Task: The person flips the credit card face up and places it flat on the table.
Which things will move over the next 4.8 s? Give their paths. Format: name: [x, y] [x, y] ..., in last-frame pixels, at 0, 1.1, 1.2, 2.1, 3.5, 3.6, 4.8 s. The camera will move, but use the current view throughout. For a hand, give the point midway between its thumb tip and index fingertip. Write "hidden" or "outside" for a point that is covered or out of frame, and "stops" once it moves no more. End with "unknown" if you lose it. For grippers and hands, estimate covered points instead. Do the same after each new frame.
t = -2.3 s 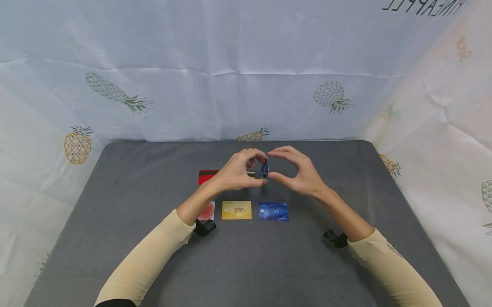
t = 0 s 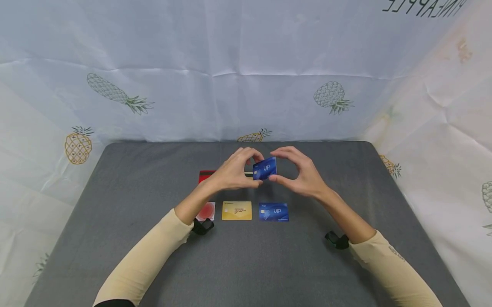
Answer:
blue VIP credit card: [264, 169] [266, 168] [267, 168] [266, 168] [272, 175] [272, 176] [273, 180]
right hand: [271, 167] [275, 167] [275, 167] [280, 168] [284, 177] [284, 177] [283, 181]

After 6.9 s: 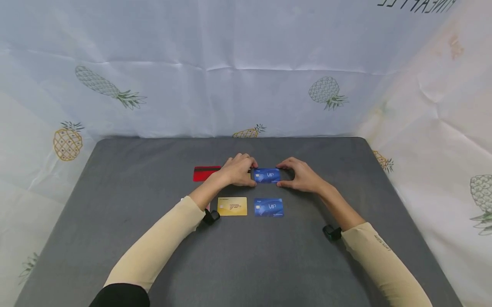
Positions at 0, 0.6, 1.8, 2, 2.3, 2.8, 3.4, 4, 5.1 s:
gold credit card: [244, 175] [244, 175] [244, 175] [244, 175] [239, 179] [240, 178] [236, 178] [235, 174] [231, 171]
left hand: [257, 176] [233, 172] [225, 176] [225, 177] [225, 175] [225, 176] [223, 176] [220, 172] [220, 167]
right hand: [277, 176] [271, 173] [247, 177] [247, 177] [247, 177] [247, 177] [245, 176] [242, 173] [238, 170]

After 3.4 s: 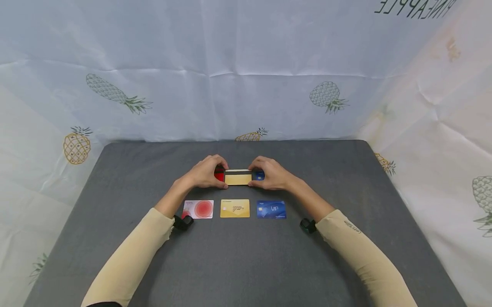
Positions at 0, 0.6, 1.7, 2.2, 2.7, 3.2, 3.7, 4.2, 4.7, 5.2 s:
gold credit card: [238, 177] [236, 173] [235, 169] [234, 168] [234, 167] [233, 167] [232, 167] stops
left hand: [226, 179] [223, 174] [223, 169] [224, 168] [226, 169] stops
right hand: [248, 178] [244, 175] [240, 172] [240, 171] [237, 171] [237, 171] [238, 170] [240, 165] [235, 165] [232, 165]

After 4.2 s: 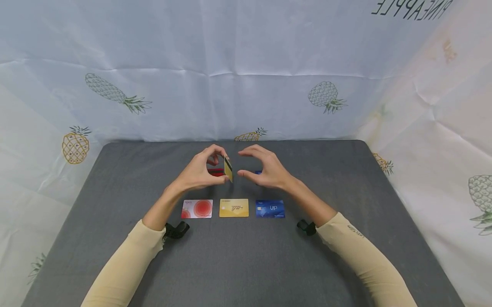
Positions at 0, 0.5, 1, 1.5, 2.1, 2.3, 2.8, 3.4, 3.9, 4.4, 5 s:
left hand: [226, 168] [227, 168] [227, 169] [228, 169] [227, 170] [227, 170] [225, 172] [220, 171] stops

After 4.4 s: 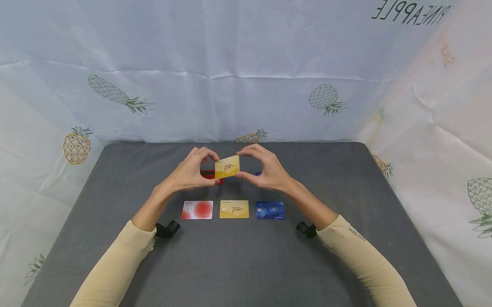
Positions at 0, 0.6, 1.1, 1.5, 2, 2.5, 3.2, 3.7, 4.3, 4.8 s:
gold credit card: [228, 167] [229, 169] [232, 173] [234, 175] [238, 178] [239, 180] [240, 181] [239, 181] [227, 179] [227, 179]
left hand: [216, 171] [217, 172] [220, 175] [223, 177] [228, 181] [230, 182] [230, 182] [229, 182] [219, 180] [209, 179]
right hand: [237, 166] [240, 168] [244, 172] [246, 175] [248, 179] [249, 181] [249, 181] [246, 180] [237, 179] [229, 179]

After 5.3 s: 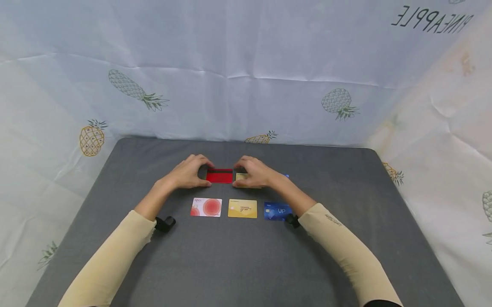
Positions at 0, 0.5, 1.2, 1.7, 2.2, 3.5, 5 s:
red credit card: [220, 176] [220, 176] [217, 174] [217, 172] [218, 171] [212, 170] [212, 165]
left hand: [210, 176] [207, 176] [207, 176] [206, 174] [204, 172] [202, 168] [206, 164]
right hand: [232, 176] [228, 177] [228, 177] [228, 172] [226, 173] [217, 173] [219, 170]

